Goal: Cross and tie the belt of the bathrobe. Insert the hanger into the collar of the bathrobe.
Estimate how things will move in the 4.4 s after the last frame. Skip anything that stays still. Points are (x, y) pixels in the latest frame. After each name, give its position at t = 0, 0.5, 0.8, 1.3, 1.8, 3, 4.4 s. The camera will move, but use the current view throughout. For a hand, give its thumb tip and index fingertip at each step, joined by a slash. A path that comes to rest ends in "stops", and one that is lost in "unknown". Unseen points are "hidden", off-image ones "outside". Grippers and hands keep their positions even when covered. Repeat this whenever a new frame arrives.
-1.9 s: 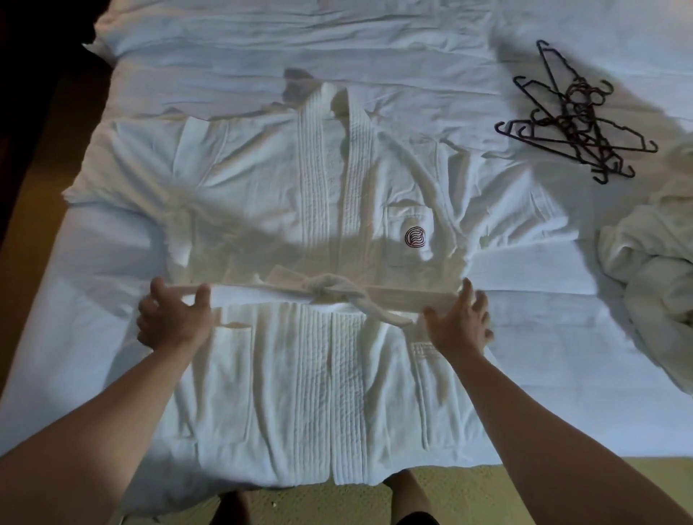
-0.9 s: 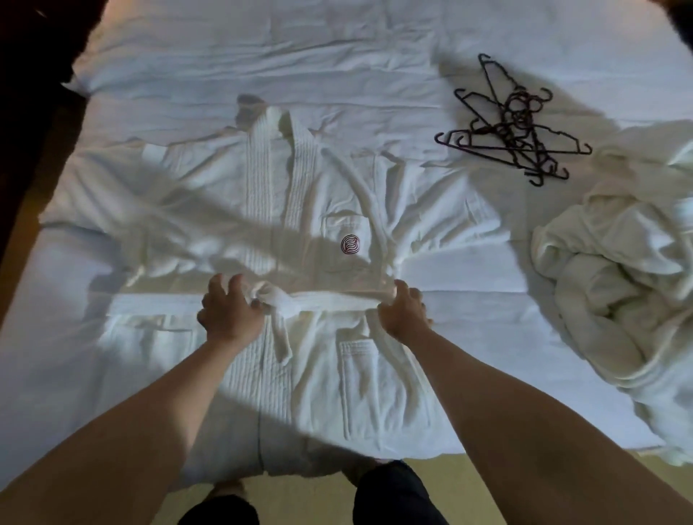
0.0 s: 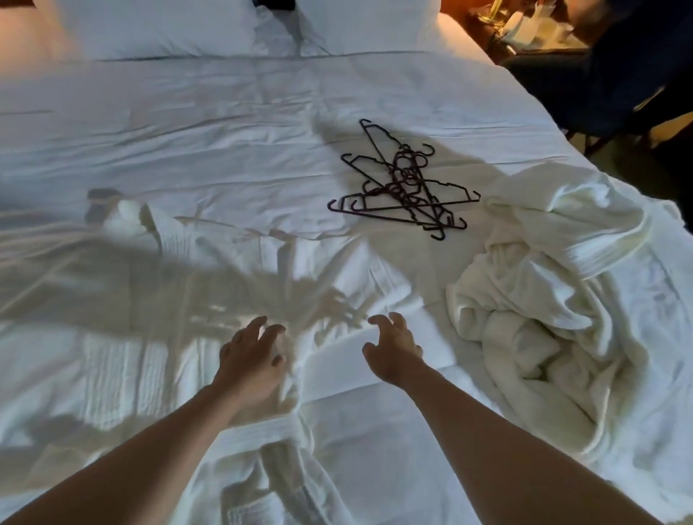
white bathrobe with chest logo: (157, 384) (168, 334) (212, 306) (275, 269) (275, 269) (275, 269) (138, 360)
dark plastic hanger: (412, 195) (412, 195) (412, 195) (412, 195) (412, 204) (175, 253) (119, 249)
left hand: (281, 355)/(282, 326) (333, 285)/(322, 261) (347, 255)/(333, 234) (370, 238)/(366, 234) (381, 215)/(383, 214) (100, 298)/(100, 274) (129, 280)/(132, 271)
right hand: (369, 345)/(370, 319) (383, 264)/(385, 247) (398, 259)/(408, 238) (417, 269)/(427, 254) (415, 267)/(432, 246) (246, 253)/(244, 263) (160, 248)/(159, 259)

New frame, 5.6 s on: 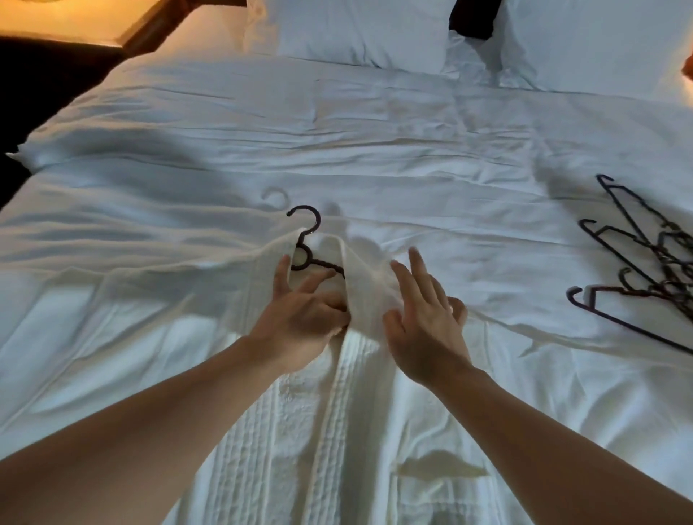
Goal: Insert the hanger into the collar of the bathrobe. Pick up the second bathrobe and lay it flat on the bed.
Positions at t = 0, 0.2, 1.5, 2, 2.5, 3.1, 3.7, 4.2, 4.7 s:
white bathrobe with chest logo: (309, 455) (304, 448) outside outside outside outside outside hidden hidden
left hand: (324, 333)/(334, 337) (322, 341)/(307, 273) (334, 378)/(360, 311) outside unknown
right hand: (393, 310)/(392, 264) (381, 309)/(384, 279) (462, 394)/(465, 353) unknown

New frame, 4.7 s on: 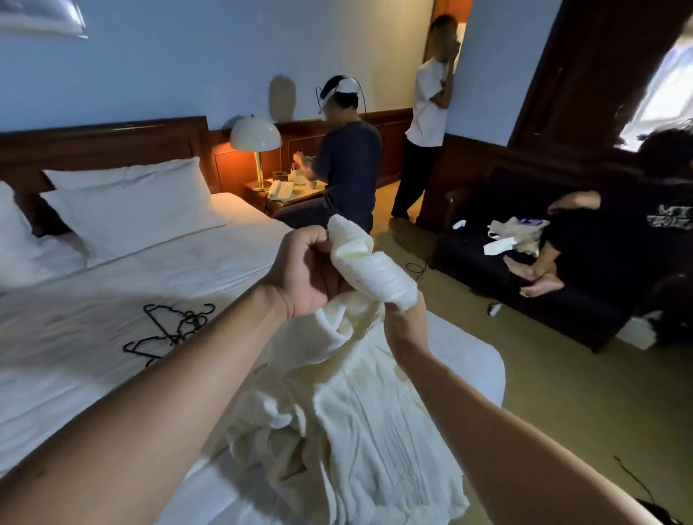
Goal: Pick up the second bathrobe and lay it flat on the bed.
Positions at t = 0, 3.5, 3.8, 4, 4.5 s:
second white bathrobe with chest logo: (352, 395) hidden outside outside hidden

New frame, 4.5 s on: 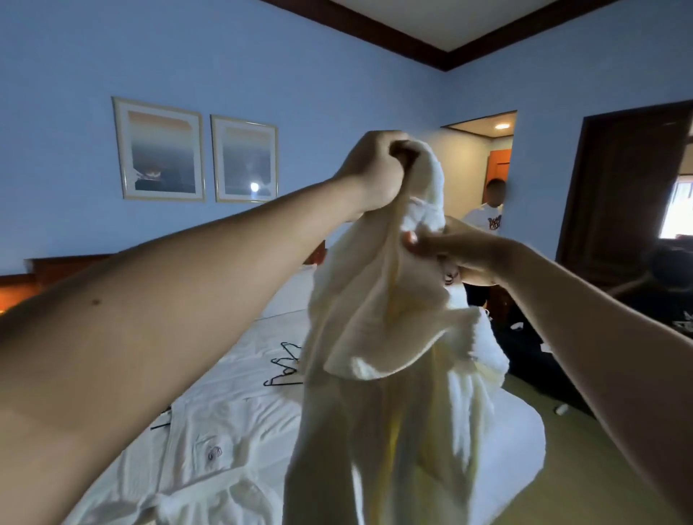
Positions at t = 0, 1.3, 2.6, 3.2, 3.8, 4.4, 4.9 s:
second white bathrobe with chest logo: (390, 363) (407, 380) (442, 396) (441, 416) (446, 433) (376, 426) (237, 490)
left hand: (389, 165)/(417, 172) (415, 209)/(445, 206) (428, 227)/(436, 222) (420, 352)/(410, 341) (412, 240)/(419, 229) (379, 387)/(367, 362) (202, 495)/(231, 417)
right hand: (397, 242)/(395, 245) (424, 273)/(425, 282) (463, 245)/(444, 259) (441, 253)/(429, 259) (419, 327)/(430, 325) (356, 273)/(357, 281) (231, 307)/(222, 316)

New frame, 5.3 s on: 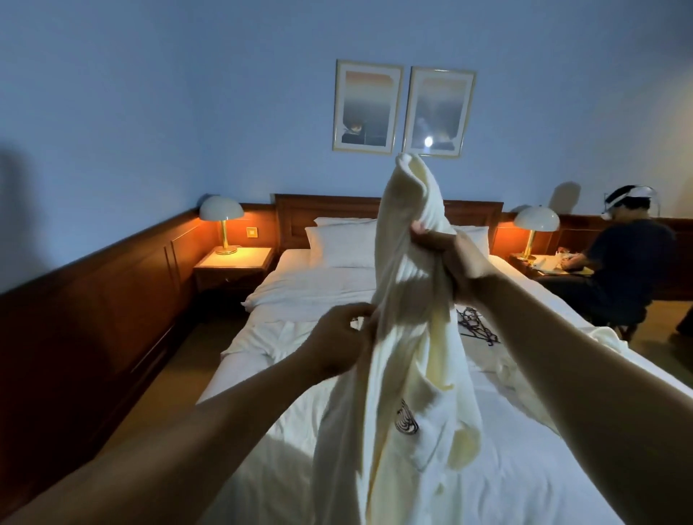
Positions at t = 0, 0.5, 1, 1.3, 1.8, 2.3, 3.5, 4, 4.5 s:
second white bathrobe with chest logo: (395, 379) (321, 402) (310, 387) (310, 398) (286, 406) (264, 414) (340, 432) (394, 445) (387, 394)
left hand: (381, 323)/(387, 320) (236, 264)/(238, 266) (189, 243)/(191, 218) (192, 228)/(198, 224) (162, 223)/(172, 207) (142, 223)/(139, 219) (217, 285)/(197, 313) (252, 283)/(230, 298) (281, 236)/(236, 252)
right hand: (407, 231)/(397, 236) (368, 286)/(380, 269) (464, 219)/(456, 225) (470, 229)/(463, 237) (419, 273)/(461, 294) (397, 304)/(438, 326) (457, 287)/(475, 306) (503, 305)/(533, 324) (499, 253)/(526, 271)

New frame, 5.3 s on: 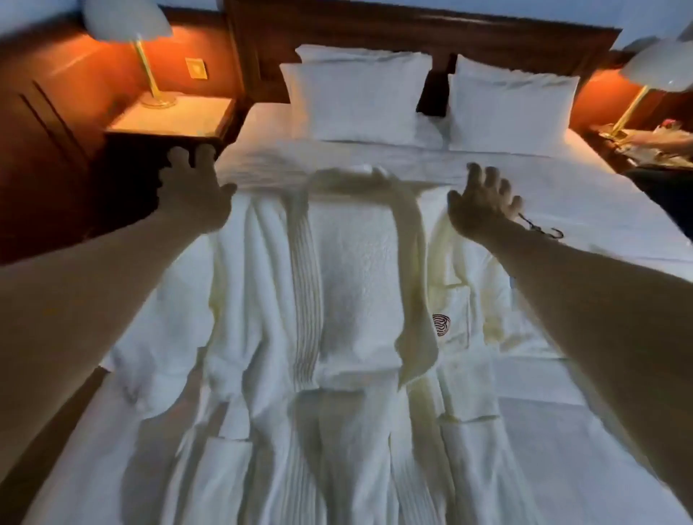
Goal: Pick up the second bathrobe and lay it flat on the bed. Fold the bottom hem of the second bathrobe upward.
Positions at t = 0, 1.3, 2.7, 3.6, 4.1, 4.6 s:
second white bathrobe with chest logo: (346, 368) (342, 405) (308, 438) (336, 442) (341, 442) (343, 444)
left hand: (233, 192)/(206, 163) outside/(199, 515) outside/(202, 522) outside outside outside
right hand: (454, 193)/(467, 176) (287, 503)/(299, 513) outside outside outside outside

